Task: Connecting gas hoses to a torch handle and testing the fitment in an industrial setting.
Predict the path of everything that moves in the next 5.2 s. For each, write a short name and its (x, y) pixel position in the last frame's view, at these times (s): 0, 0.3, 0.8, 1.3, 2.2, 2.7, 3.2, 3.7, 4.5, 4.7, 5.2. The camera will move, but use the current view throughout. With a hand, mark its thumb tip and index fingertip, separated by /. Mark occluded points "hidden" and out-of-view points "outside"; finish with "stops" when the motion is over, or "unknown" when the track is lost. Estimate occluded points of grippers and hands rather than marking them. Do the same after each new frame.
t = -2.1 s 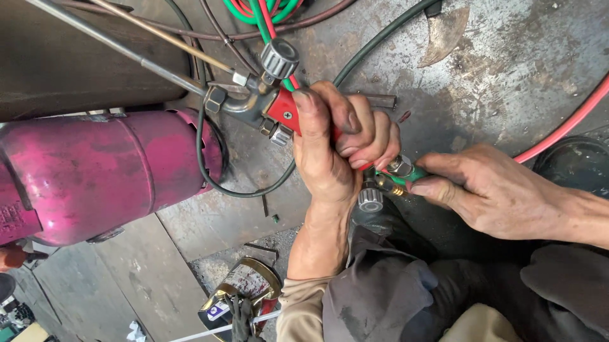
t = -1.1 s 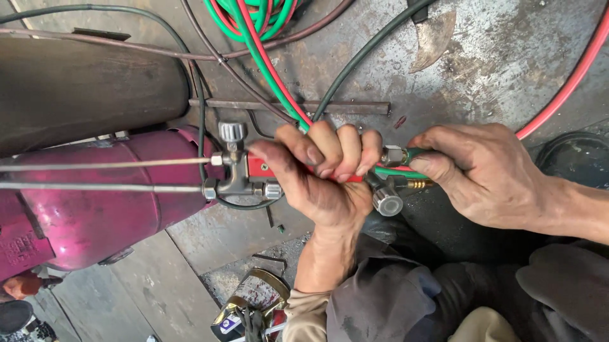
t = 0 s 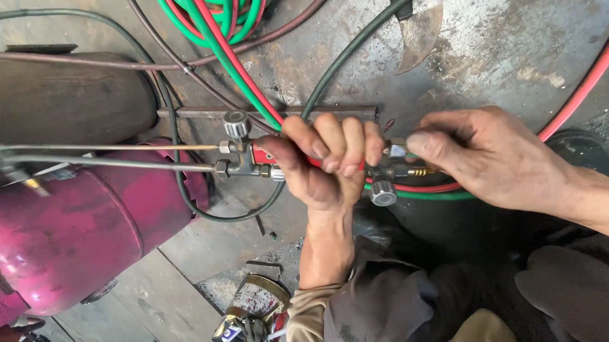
gas cutting torch with red handle: (265, 155) (231, 183) (203, 219) (232, 208) (222, 212) (219, 232) (226, 238) (246, 187) (262, 168) (255, 207) (261, 202)
green and red twin gas hose: (415, 149) (396, 156) (395, 176) (393, 154) (399, 170) (405, 192) (414, 185) (418, 173) (413, 166) (417, 164) (414, 182)
left hand: (261, 148)/(318, 161) (210, 160)/(265, 175) (192, 207)/(265, 216) (216, 188)/(271, 183) (205, 198)/(268, 195) (208, 215)/(274, 226) (217, 219)/(286, 224) (246, 185)/(299, 189) (226, 169)/(295, 171) (249, 191)/(312, 201) (271, 220)/(329, 217)
right hand: (415, 148)/(419, 155) (425, 176)/(409, 140) (414, 198)/(390, 164) (420, 165)/(397, 135) (422, 183)/(407, 156) (420, 209)/(409, 175) (410, 206)/(411, 171) (414, 188)/(408, 181) (415, 187)/(415, 155) (415, 176)/(419, 155) (416, 187)/(410, 184)

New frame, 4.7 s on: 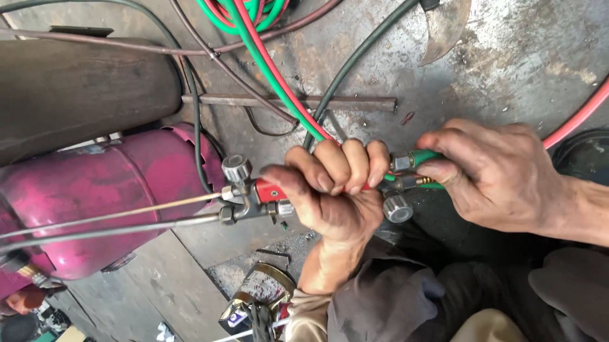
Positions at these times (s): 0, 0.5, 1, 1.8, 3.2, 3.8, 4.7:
gas cutting torch with red handle: (268, 191) (274, 184) (296, 157) (282, 213) (259, 175) (256, 207) (223, 213)
green and red twin gas hose: (425, 158) (422, 177) (421, 196) (433, 199) (400, 180) (409, 208) (407, 192)
left hand: (263, 176)/(322, 187) (283, 199)/(337, 201) (304, 196)/(340, 197) (305, 184)/(335, 193) (244, 179)/(318, 173) (264, 259)/(327, 242) (213, 264)/(280, 224)
right hand: (423, 170)/(428, 149) (423, 181)/(419, 179) (420, 186)/(417, 198) (433, 187)/(419, 183) (411, 179)/(408, 196) (423, 190)/(413, 198) (415, 207)/(402, 193)

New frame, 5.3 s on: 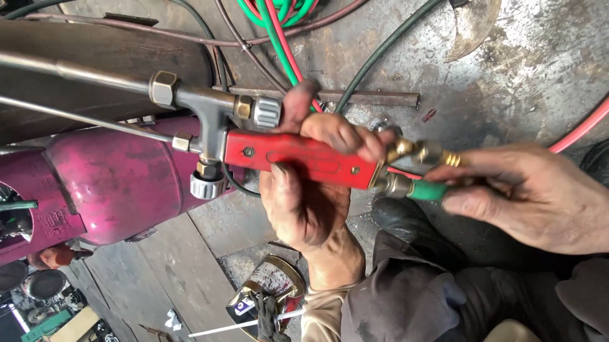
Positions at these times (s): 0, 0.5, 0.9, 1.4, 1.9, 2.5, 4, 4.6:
gas cutting torch with red handle: (257, 152) (271, 133) (292, 107) (278, 142) (281, 160) (276, 169) (275, 170) (266, 150)
green and red twin gas hose: (428, 192) (436, 173) (432, 158) (451, 147) (449, 160) (444, 164) (435, 150) (429, 195)
left hand: (276, 181)/(306, 101) (313, 167)/(322, 126) (317, 123)/(340, 116) (317, 138)/(341, 143) (281, 166)/(316, 119) (277, 158)/(323, 166) (273, 146)/(319, 158) (256, 162)/(318, 156)
right hand: (460, 208)/(441, 196) (448, 192)/(434, 173) (441, 179)/(443, 166) (448, 165)/(449, 128) (444, 186)/(445, 144) (432, 182)/(447, 145) (453, 164)/(455, 133) (460, 199)/(439, 219)

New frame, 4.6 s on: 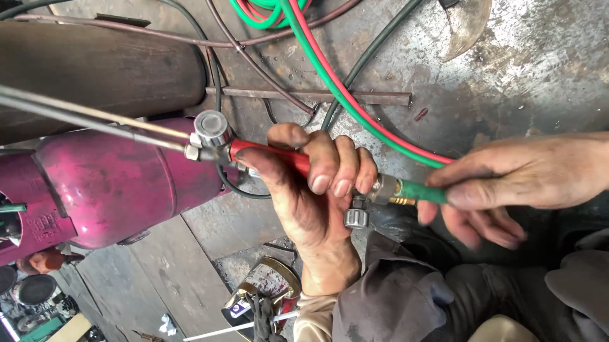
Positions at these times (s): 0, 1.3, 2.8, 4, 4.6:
gas cutting torch with red handle: (252, 152) (314, 131) (299, 121) (324, 87) (311, 97)
green and red twin gas hose: (421, 193) (445, 188) (435, 179) (423, 220) (432, 171)
left hand: (243, 163)/(304, 156) (351, 127)/(371, 155) (351, 109)/(384, 117) (344, 93)/(362, 141) (342, 82)/(365, 121)
right hand: (450, 196)/(432, 216) (441, 205)/(434, 195) (430, 202)/(430, 193) (429, 233)/(430, 251) (415, 195)/(429, 181)

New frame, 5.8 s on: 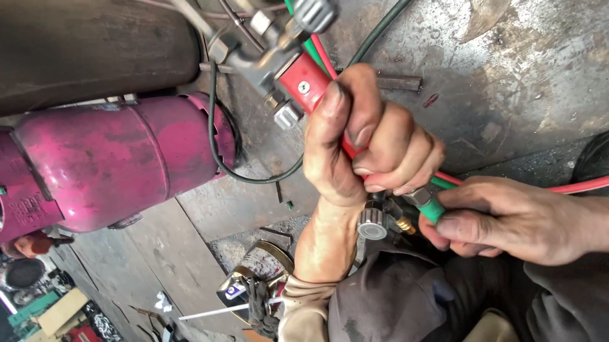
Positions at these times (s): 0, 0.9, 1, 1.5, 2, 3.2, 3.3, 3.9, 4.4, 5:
gas cutting torch with red handle: (305, 85) (321, 111) (290, 102) (305, 94) (322, 90) (298, 80) (307, 80) (339, 71) (292, 94) (284, 89)
green and red twin gas hose: (433, 210) (434, 163) (428, 164) (422, 227) (429, 218) (428, 192) (430, 207) (424, 223) (428, 168) (432, 167)
left hand: (321, 89)/(354, 145) (349, 87)/(372, 128) (309, 85)/(341, 125) (319, 112)/(344, 153) (349, 100)/(362, 153) (320, 77)/(345, 120) (324, 89)/(348, 133) (360, 83)/(364, 137) (323, 79)/(349, 120) (321, 82)/(347, 124)
right hand: (443, 228)/(446, 245) (425, 182)/(441, 159) (431, 187)/(441, 174) (437, 214)/(393, 244) (438, 231)/(427, 236) (440, 181)/(423, 209) (437, 195)/(416, 228) (429, 242)/(437, 247) (432, 184)/(441, 185) (445, 181)/(436, 180)

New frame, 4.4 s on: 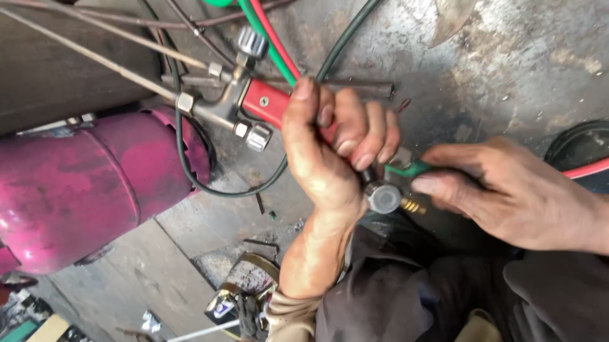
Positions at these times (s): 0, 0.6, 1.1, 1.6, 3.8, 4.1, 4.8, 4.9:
gas cutting torch with red handle: (266, 103) (257, 99) (230, 126) (387, 66) hidden hidden (542, 125) (589, 94)
green and red twin gas hose: (413, 170) (417, 169) (396, 144) (408, 204) (412, 230) (396, 230) (378, 167) (454, 131)
left hand: (301, 85)/(332, 129) (299, 91)/(330, 136) (254, 98)/(298, 133) (435, 95)/(368, 27) (395, 256)/(404, 240) (398, 257)/(401, 248) (370, 186)/(386, 154) (345, 185)/(357, 165)
right hand: (418, 188)/(426, 187) (431, 185)/(421, 182) (395, 155)/(397, 141) (370, 24)/(371, 22) unknown

